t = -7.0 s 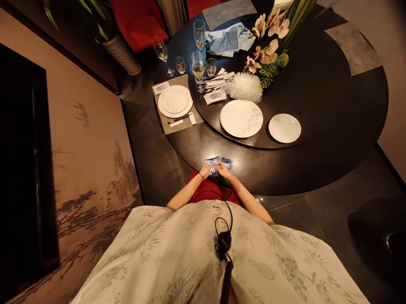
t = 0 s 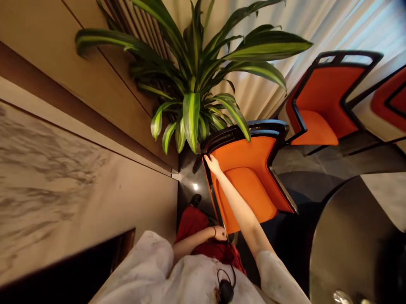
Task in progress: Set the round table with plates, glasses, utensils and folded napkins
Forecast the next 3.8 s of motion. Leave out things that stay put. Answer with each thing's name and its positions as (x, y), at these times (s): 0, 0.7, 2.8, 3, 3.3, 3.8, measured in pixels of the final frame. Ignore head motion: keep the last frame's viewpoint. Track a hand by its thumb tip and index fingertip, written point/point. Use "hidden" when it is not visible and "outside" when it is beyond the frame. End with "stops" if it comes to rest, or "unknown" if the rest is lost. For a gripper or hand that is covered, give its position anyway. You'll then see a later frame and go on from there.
red armchair with black frame: (247, 184) (230, 209) hidden outside stops
right hand: (207, 158)/(208, 156) (185, 197)/(190, 194) unknown

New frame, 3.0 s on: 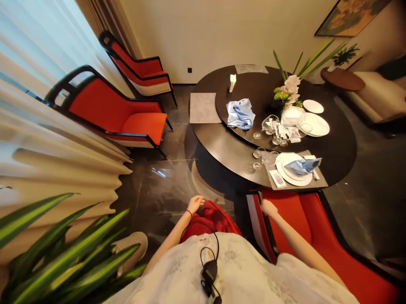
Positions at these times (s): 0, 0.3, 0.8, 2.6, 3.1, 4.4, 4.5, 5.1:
large dark round turntable: (270, 106) (270, 106) (268, 98) (266, 100) (267, 98) (263, 93) stops
large white dinner plate: (315, 124) (315, 124) (315, 124) (269, 140) (253, 131) (205, 103) (206, 102) (208, 99)
left hand: (205, 196)/(205, 199) (192, 167)/(192, 169) (192, 118)/(192, 119) (213, 104)/(215, 106) (214, 105)/(218, 105) (200, 100)/(199, 100) (200, 100)/(198, 100) (199, 98)/(193, 99)
right hand: (253, 198)/(254, 200) (227, 158)/(229, 163) (226, 121)/(226, 119) (261, 134)/(259, 140) (244, 132)/(245, 136) unknown

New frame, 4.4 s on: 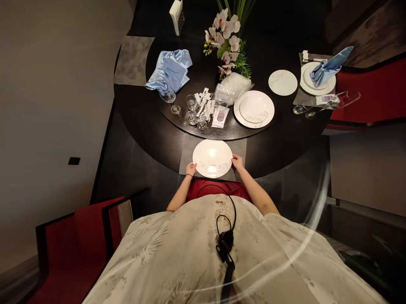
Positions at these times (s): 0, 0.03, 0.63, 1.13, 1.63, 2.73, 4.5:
small white plate: (255, 108) (255, 108) (258, 106) (256, 120) (213, 161) stops
white wet wipe packet with purple label: (220, 117) (220, 117) (220, 117) (220, 117) (220, 117) hidden (188, 156)
left hand: (196, 163)/(196, 166) (197, 164)/(196, 166) (196, 166)/(196, 174) (191, 158)/(195, 162) (203, 161)/(200, 162) (207, 145)/(207, 149) (195, 158)/(195, 155)

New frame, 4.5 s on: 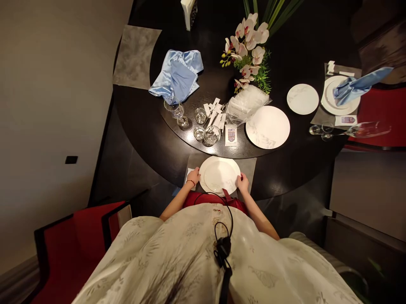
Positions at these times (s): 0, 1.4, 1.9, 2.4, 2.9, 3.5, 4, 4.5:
left hand: (200, 175)/(200, 172) (194, 178)/(189, 171) stops

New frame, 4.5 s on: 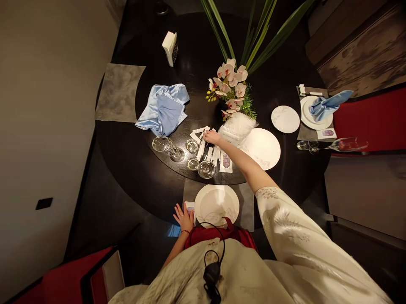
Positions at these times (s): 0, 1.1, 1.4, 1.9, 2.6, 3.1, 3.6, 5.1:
white chopstick rest: (207, 132) (243, 195) stops
dark chopsticks in white sleeve: hidden (215, 155) (215, 155) (215, 155) (216, 151) (216, 150) (214, 148) (240, 208)
right hand: (207, 138)/(206, 140) (250, 200)/(248, 192) (252, 201)/(250, 196) (224, 169)/(222, 168) (217, 162)/(218, 161) (219, 159)/(221, 158) (215, 154)/(215, 156) (238, 215)/(240, 212)

